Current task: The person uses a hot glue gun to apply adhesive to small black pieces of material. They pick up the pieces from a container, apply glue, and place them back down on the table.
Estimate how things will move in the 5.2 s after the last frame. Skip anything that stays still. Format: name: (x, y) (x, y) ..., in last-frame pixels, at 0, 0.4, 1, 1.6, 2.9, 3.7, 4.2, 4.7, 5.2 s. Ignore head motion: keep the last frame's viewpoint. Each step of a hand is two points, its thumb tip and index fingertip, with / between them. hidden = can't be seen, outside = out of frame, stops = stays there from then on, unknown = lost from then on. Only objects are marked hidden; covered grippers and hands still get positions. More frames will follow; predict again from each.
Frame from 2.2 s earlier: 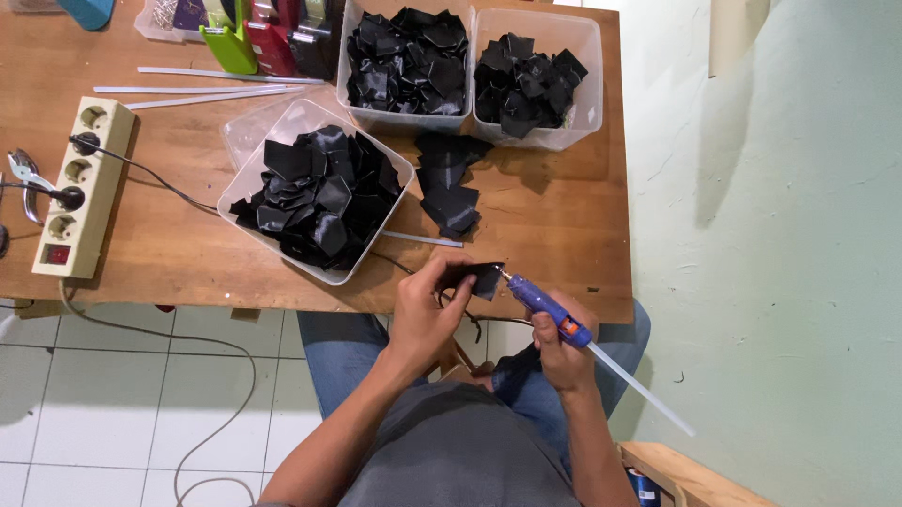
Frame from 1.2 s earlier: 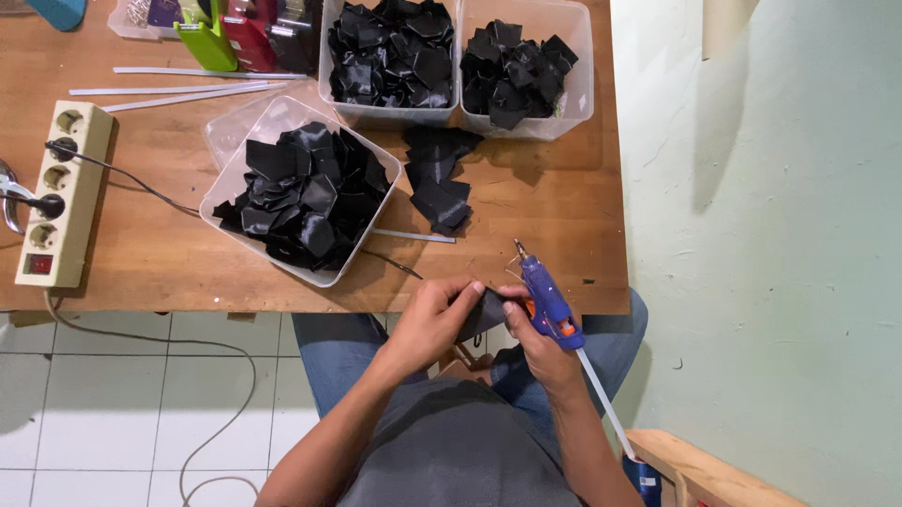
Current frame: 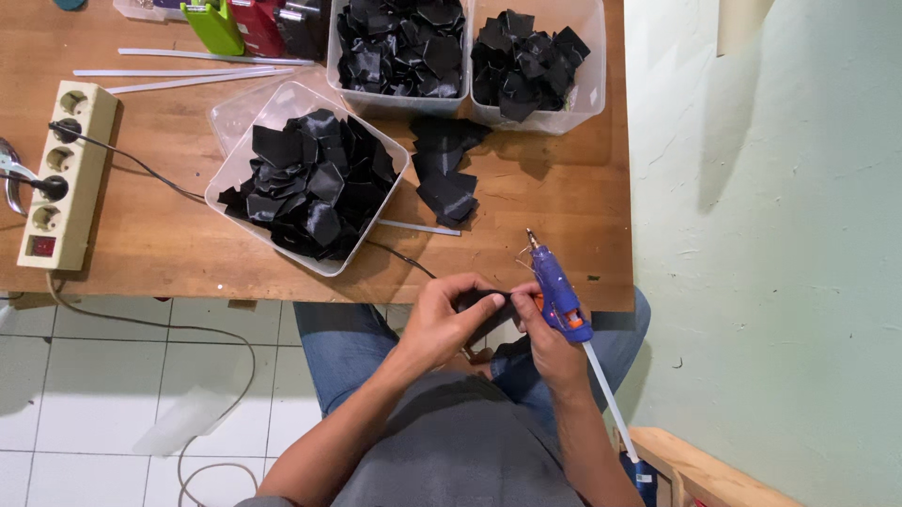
blue hot glue gun: (555, 287) (544, 288) (536, 312) (536, 298) (549, 288) (547, 278) (548, 278) (546, 278) (556, 278)
black satin fabric piece: (486, 308) (486, 325) (473, 287) (472, 294) (491, 325) (494, 315) (495, 313) (494, 303) (495, 292)
left hand: (499, 303)/(501, 302) (497, 297)/(502, 291) (462, 266)/(477, 254) (463, 268)/(479, 259) (491, 293)/(503, 305) (495, 291)/(504, 290) (494, 293)/(496, 294) (485, 280)/(489, 273) (482, 266)/(490, 264)
right hand: (515, 292)/(510, 291) (507, 291)/(509, 290) (525, 318)/(522, 318) (523, 300)/(527, 309) (511, 292)/(511, 288) (507, 292)/(515, 265) (508, 291)/(513, 286) (504, 299)/(511, 290) (512, 295)/(525, 287)

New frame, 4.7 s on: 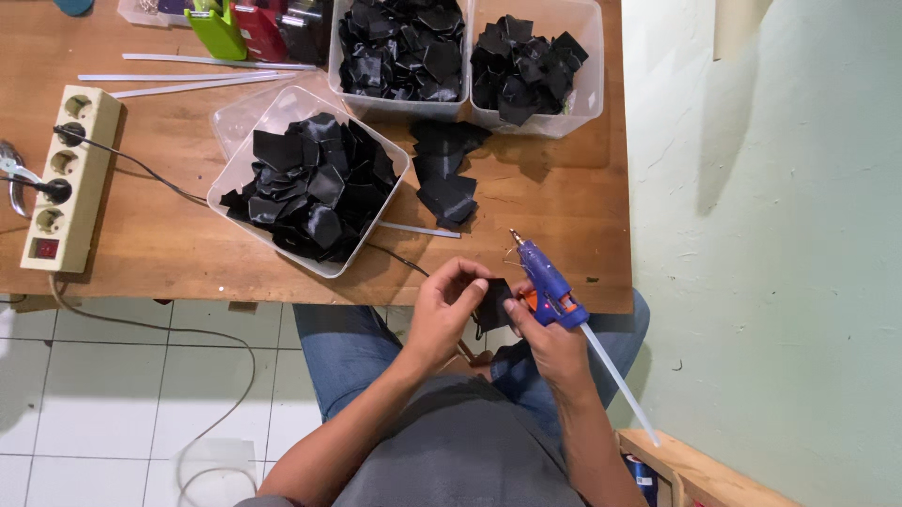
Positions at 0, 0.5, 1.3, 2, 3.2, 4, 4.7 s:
blue hot glue gun: (547, 280) (556, 279) (562, 271) (532, 309) (555, 290) (556, 285) (563, 277)
black satin fabric piece: (495, 304) (496, 294) (502, 285) (471, 253) (494, 273) (491, 282) (501, 279)
left hand: (486, 282)/(490, 274) (483, 268)/(491, 266) (496, 292)/(492, 269) (462, 262)/(457, 269) (500, 289)/(498, 291) (507, 299)/(507, 292) (500, 291)/(496, 286)
right hand: (505, 300)/(512, 292) (513, 296)/(526, 289) (520, 288)/(532, 285) (522, 313)/(524, 320) (516, 289)/(524, 285) (517, 293)/(524, 287) (528, 281)/(524, 279)

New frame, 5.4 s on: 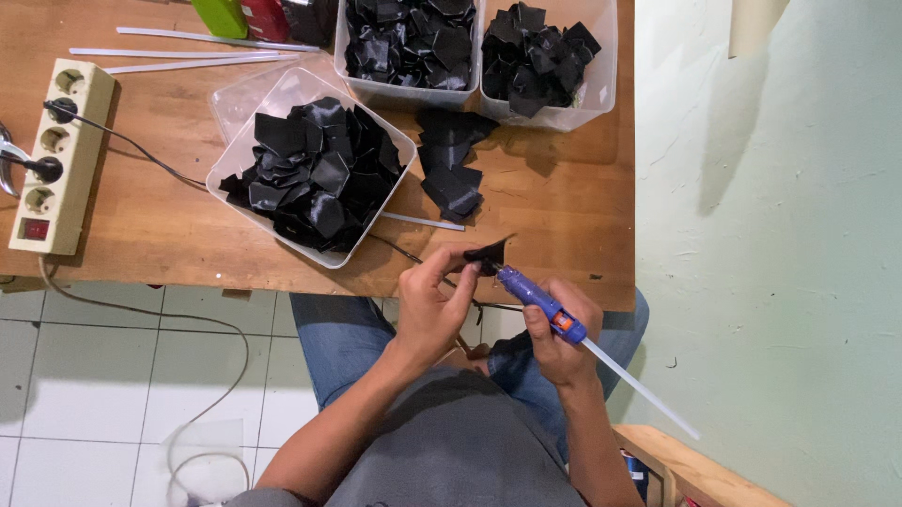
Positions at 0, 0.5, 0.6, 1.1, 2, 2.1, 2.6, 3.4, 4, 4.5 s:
blue hot glue gun: (538, 300) (563, 295) (555, 300) (559, 285) (549, 275) (556, 274) (560, 271) (566, 251) (559, 254) (558, 258)
black satin fabric piece: (486, 256) (486, 258) (492, 258) (506, 268) (470, 248) (379, 188) (301, 156) stops
black satin fabric piece: (452, 189) (452, 189) (452, 189) (452, 189) (452, 189) (452, 189) (452, 189) (459, 192) (458, 201) (474, 238)
left hand: (476, 262)/(483, 251) (476, 265)/(482, 261) (483, 268)/(489, 263) (500, 283)/(513, 266) (460, 260)/(444, 217) (386, 209)/(362, 171) (462, 224)/(460, 213) (453, 204)/(450, 201) (434, 212)/(437, 213) (442, 249)/(459, 246)
right hand: (527, 300)/(532, 311) (522, 297)/(531, 285) (512, 300)/(518, 284) (513, 280)/(524, 280) (506, 283)/(508, 278) (513, 280)/(510, 278) (520, 275)/(519, 279) (534, 253)/(534, 259) (524, 261)/(521, 261) (529, 260)/(519, 257)

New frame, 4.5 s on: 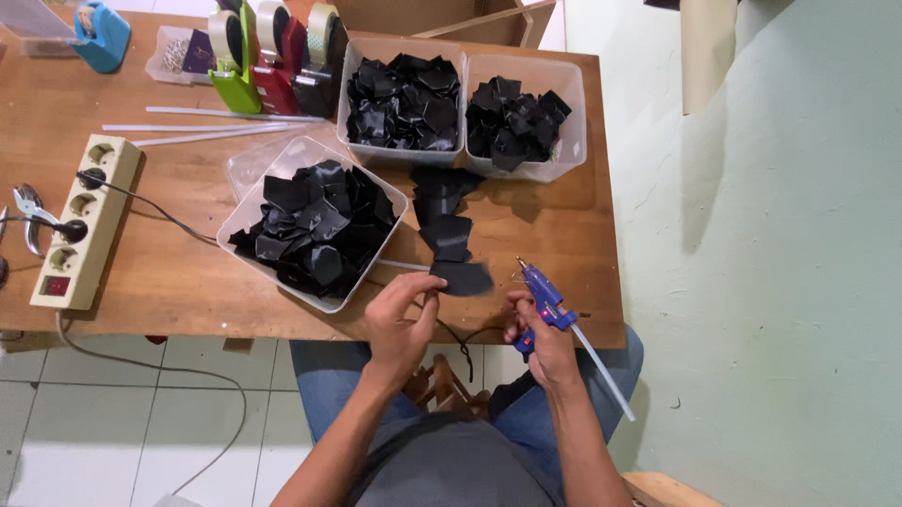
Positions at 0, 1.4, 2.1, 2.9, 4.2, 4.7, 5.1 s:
blue hot glue gun: (545, 296) (525, 333) (543, 308) (542, 324) (531, 321) (531, 319) (523, 318)
black satin fabric piece: (462, 277) (460, 298) (463, 307) (481, 333) (470, 326) stops
left hand: (434, 289)/(448, 285) (454, 298)/(458, 283) (473, 308)/(472, 297) (479, 313)/(482, 335) (491, 324)/(495, 317) (489, 331)/(491, 327) (484, 333)/(485, 328)
right hand: (518, 299)/(509, 296) (516, 335)/(506, 348) (516, 322)/(508, 309) (503, 324)/(501, 318) (500, 321)/(502, 317) (496, 322)/(498, 322) (491, 322)/(493, 324)

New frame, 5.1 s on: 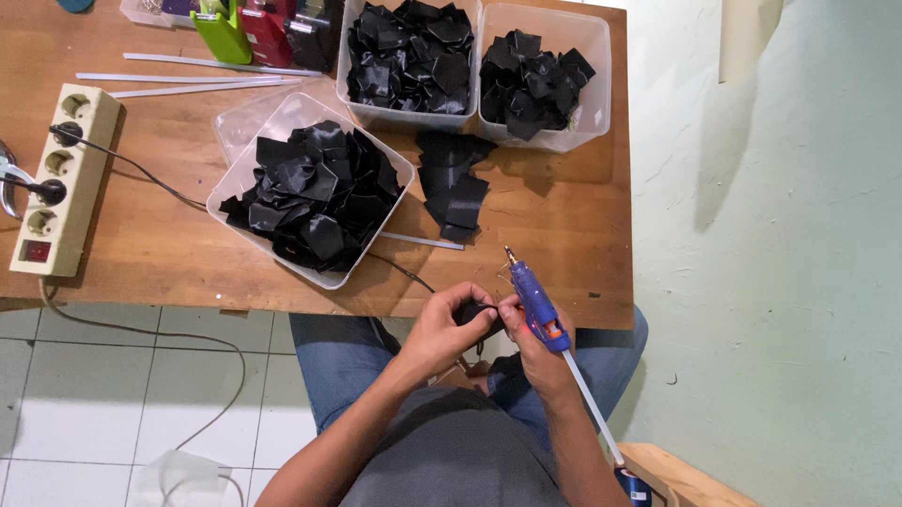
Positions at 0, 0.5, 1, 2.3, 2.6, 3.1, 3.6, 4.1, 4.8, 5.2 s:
blue hot glue gun: (536, 303) (526, 299) (532, 297) (544, 323) (528, 325) (542, 310) (542, 305) (534, 325) (545, 305) (531, 302)
black satin fabric piece: (476, 315) (470, 311) (473, 310) (468, 298) (472, 304) (476, 310) (494, 339) (489, 344) (490, 332) (492, 333)
left hand: (493, 316)/(494, 311) (488, 312)/(488, 306) (487, 311)/(490, 306) (455, 277)/(470, 269) (460, 280)/(476, 269) (468, 286)/(477, 278) (490, 318)/(503, 314) (493, 307)/(503, 324) (488, 310)/(500, 313) (495, 311)/(502, 310)
right hand: (502, 306)/(503, 307) (492, 302)/(496, 302) (497, 300)/(498, 300) (537, 324)/(520, 326) (518, 327)/(523, 336) (527, 311)/(527, 318) (509, 305)/(506, 300) (502, 316)/(497, 308) (514, 311)/(505, 294) (500, 311)/(500, 301)

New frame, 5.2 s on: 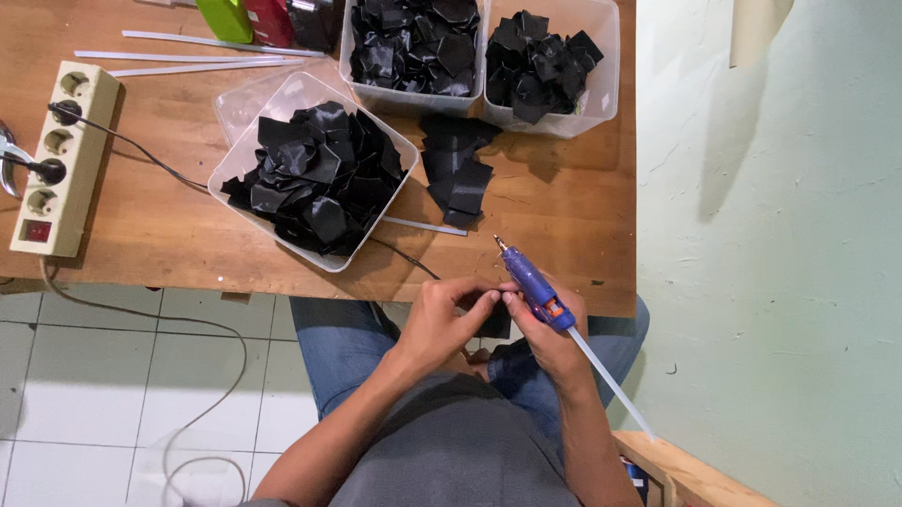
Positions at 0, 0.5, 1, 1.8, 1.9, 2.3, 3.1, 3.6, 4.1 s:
blue hot glue gun: (534, 286) (533, 288) (545, 287) (527, 290) (531, 289) (548, 281) (548, 285) (550, 282) (556, 281)
black satin fabric piece: (495, 317) (491, 321) (491, 305) (490, 306) (492, 304) (505, 301) (506, 303) (504, 298) (500, 282)
left hand: (497, 295)/(505, 294) (492, 294)/(493, 292) (483, 282)/(484, 279) (489, 293)/(489, 291) (485, 291)/(486, 292) (481, 285)/(493, 287) (491, 285)/(492, 285) (506, 307)/(501, 309) (495, 291)/(491, 293)
right hand: (503, 295)/(503, 285) (499, 297)/(506, 295) (507, 294)/(512, 287) (495, 296)/(503, 296) (501, 297)/(508, 295) (513, 287)/(521, 285) (515, 291)/(521, 289) (519, 288)/(525, 288) (527, 282)/(526, 284)

